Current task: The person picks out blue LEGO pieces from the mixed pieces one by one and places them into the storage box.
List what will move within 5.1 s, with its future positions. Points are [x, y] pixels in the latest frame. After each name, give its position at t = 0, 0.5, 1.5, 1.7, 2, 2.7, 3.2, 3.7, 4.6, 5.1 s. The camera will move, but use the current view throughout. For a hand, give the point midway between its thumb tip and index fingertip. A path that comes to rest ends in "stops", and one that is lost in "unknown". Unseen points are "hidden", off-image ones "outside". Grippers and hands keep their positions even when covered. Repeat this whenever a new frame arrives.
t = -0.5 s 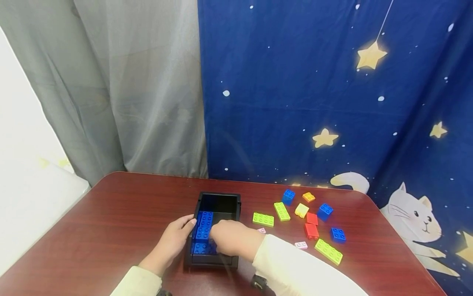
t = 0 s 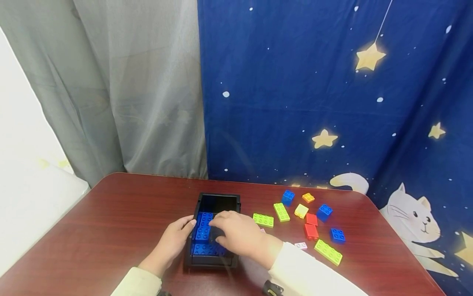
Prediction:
right hand: [209, 234] [223, 225] [269, 222] [282, 222] [303, 224] [326, 231] [330, 234] stops

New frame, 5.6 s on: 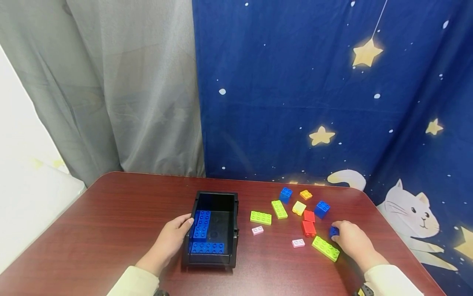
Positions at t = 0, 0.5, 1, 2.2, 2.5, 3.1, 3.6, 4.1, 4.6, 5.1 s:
small square blue LEGO brick: [336, 233] [331, 224] [321, 216] [281, 213] [269, 213] [240, 216] [223, 221] [213, 228] [210, 232] [209, 235]
right hand: [330, 234] [325, 225] [315, 219] [274, 215] [263, 215] [234, 217] [213, 224] [207, 229] [205, 234] [204, 236]

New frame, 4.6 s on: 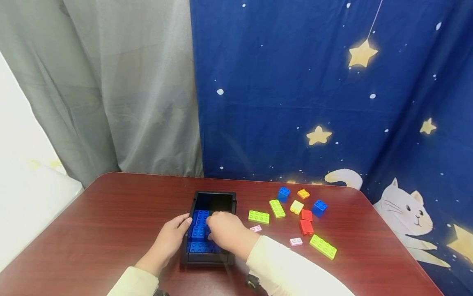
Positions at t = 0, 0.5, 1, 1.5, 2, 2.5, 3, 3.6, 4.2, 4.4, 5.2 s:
right hand: [203, 233] [203, 236] [203, 236] [203, 235] [203, 236] [203, 237] [202, 237] [204, 229] [205, 219] [210, 218] [240, 212]

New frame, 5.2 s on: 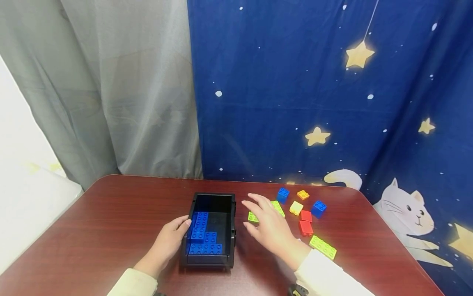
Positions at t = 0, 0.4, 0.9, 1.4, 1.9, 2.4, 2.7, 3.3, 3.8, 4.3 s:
right hand: [239, 213] [263, 208] [294, 201] [307, 197] [314, 203] [315, 205] [314, 210] stops

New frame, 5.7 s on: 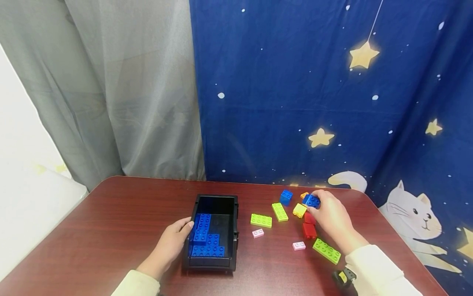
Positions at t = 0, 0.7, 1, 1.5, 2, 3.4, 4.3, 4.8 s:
small square blue LEGO brick: [311, 201] [288, 203] [279, 204] [265, 208] [249, 211] [219, 219] [213, 223] [212, 225]
right hand: [307, 203] [286, 204] [276, 207] [261, 212] [245, 215] [211, 220] [207, 225] [206, 227]

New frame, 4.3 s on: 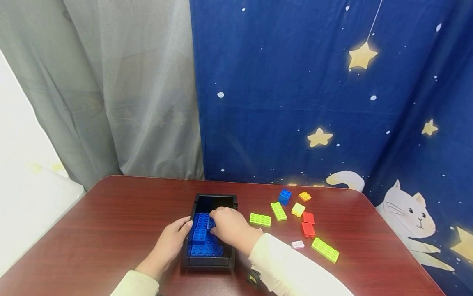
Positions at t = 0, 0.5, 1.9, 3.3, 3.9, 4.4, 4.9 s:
right hand: [206, 225] [205, 226] [205, 229] [202, 223] [207, 215] [224, 202] [247, 197]

